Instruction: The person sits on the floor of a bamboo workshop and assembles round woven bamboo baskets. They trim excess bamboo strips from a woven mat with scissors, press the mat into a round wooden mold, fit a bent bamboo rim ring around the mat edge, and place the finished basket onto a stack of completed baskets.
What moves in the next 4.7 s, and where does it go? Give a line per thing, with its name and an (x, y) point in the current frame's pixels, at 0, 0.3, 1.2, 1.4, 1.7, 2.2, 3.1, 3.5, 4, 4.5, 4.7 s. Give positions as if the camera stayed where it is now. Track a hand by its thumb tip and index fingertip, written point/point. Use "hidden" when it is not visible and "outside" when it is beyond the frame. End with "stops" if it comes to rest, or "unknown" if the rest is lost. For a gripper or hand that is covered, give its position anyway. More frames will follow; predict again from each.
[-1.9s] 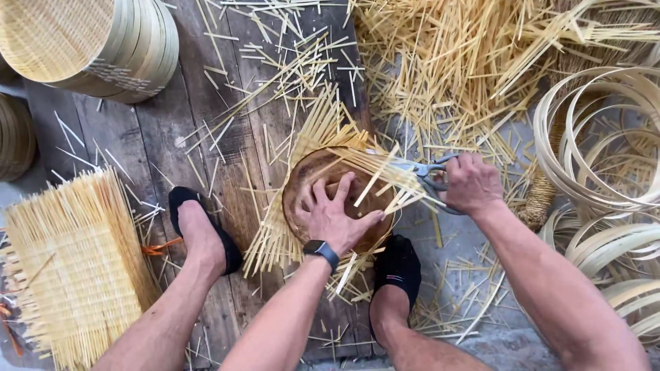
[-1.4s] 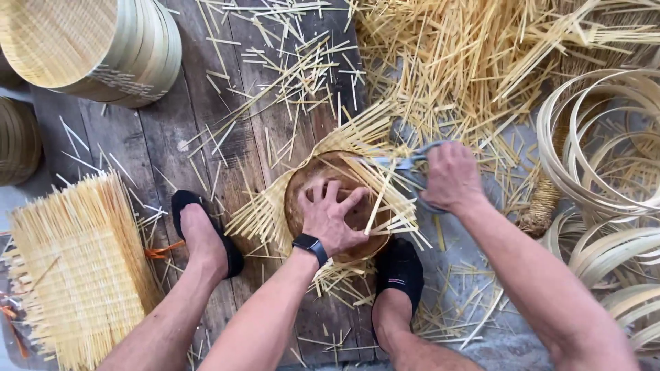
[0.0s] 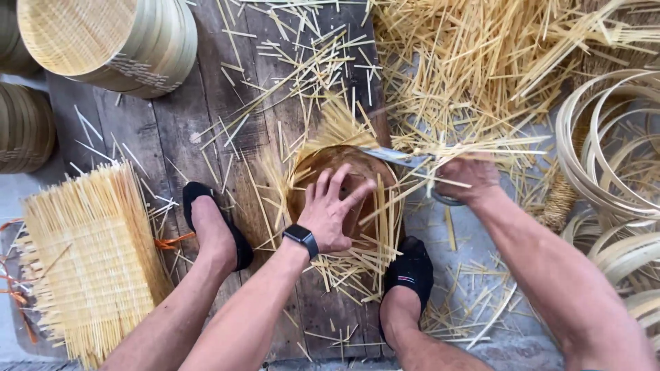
large metal scissors: (418, 163) (401, 154) (396, 156) (410, 163) (406, 160) (407, 166) (416, 176) (497, 145) (469, 154) stops
round wooden mold: (343, 199) (348, 195) (342, 198) (332, 196) (337, 198) (338, 205) (339, 213) (353, 212) (355, 211) (356, 208) (363, 208)
round woven bamboo basket: (342, 198) (347, 195) (342, 198) (332, 197) (337, 199) (338, 206) (339, 214) (353, 213) (355, 212) (356, 209) (365, 209)
left hand: (348, 247)/(374, 188) (358, 221)/(340, 161) (356, 232)/(354, 178) (368, 220)/(337, 174) (358, 230)/(348, 186) (343, 248)/(359, 206) (350, 243)/(363, 186) (325, 156)/(316, 159) (354, 151)/(345, 148) (304, 202)/(296, 200) (300, 205)/(301, 202)
right hand: (438, 162)/(441, 162) (433, 166)/(441, 153) (428, 164)/(440, 155) (430, 165)/(443, 161) (431, 163)/(444, 160) (435, 179)/(440, 163) (432, 190)/(443, 180) (485, 185)/(522, 166) (403, 191)/(409, 191) (405, 214)/(405, 217) (414, 210)/(415, 210)

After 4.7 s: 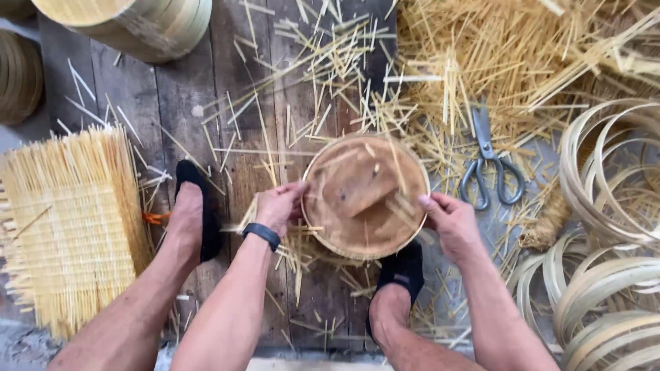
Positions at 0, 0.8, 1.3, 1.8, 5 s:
round wooden mold: (366, 196) (375, 186) (376, 203) (465, 210) (345, 171)
round woven bamboo basket: (366, 198) (359, 168) (326, 178) (319, 159) outside
left hand: (303, 186)/(303, 184) (339, 225)/(320, 180) (270, 161)/(289, 160) (267, 204)/(265, 181) outside
right hand: (416, 203)/(415, 203) (361, 219)/(417, 157) (383, 237)/(410, 166) (496, 247)/(481, 218) unknown

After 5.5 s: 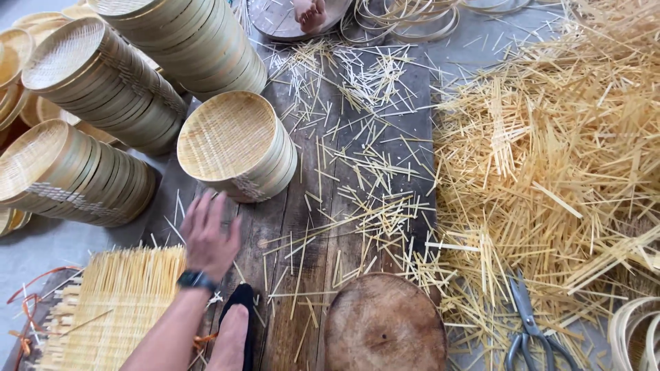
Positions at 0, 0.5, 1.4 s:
square woven bamboo mat: (119, 319) (119, 319) outside
left hand: (237, 222)/(217, 196) (174, 351)/(146, 333) outside

